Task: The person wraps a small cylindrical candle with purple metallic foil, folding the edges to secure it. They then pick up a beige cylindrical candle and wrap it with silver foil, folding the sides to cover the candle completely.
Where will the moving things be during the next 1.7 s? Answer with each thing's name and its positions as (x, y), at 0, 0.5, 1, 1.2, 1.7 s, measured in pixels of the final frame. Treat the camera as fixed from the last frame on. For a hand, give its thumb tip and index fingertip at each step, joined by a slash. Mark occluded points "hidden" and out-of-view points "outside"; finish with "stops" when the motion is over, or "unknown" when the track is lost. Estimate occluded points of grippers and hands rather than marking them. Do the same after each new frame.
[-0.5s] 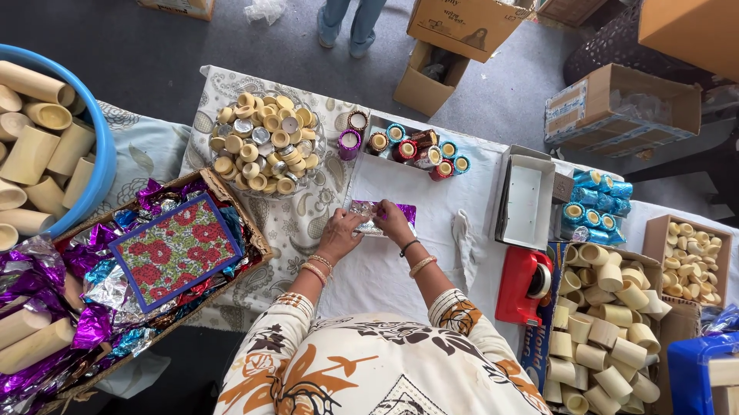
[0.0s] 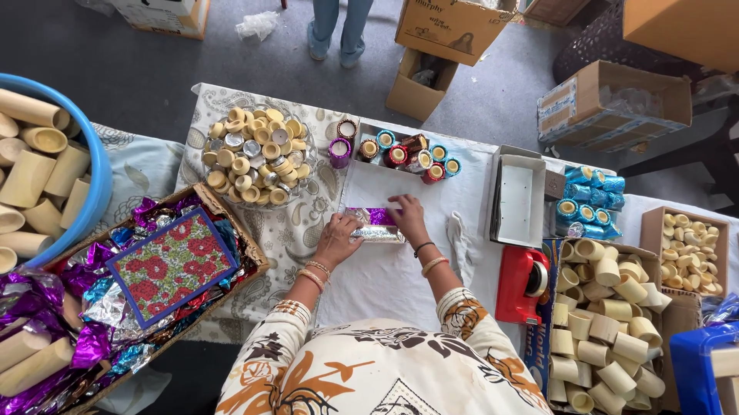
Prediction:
right hand: (392, 204)/(392, 198) (371, 220)/(372, 212) (375, 225)/(372, 210) (376, 224)/(375, 218) (375, 230)/(369, 224)

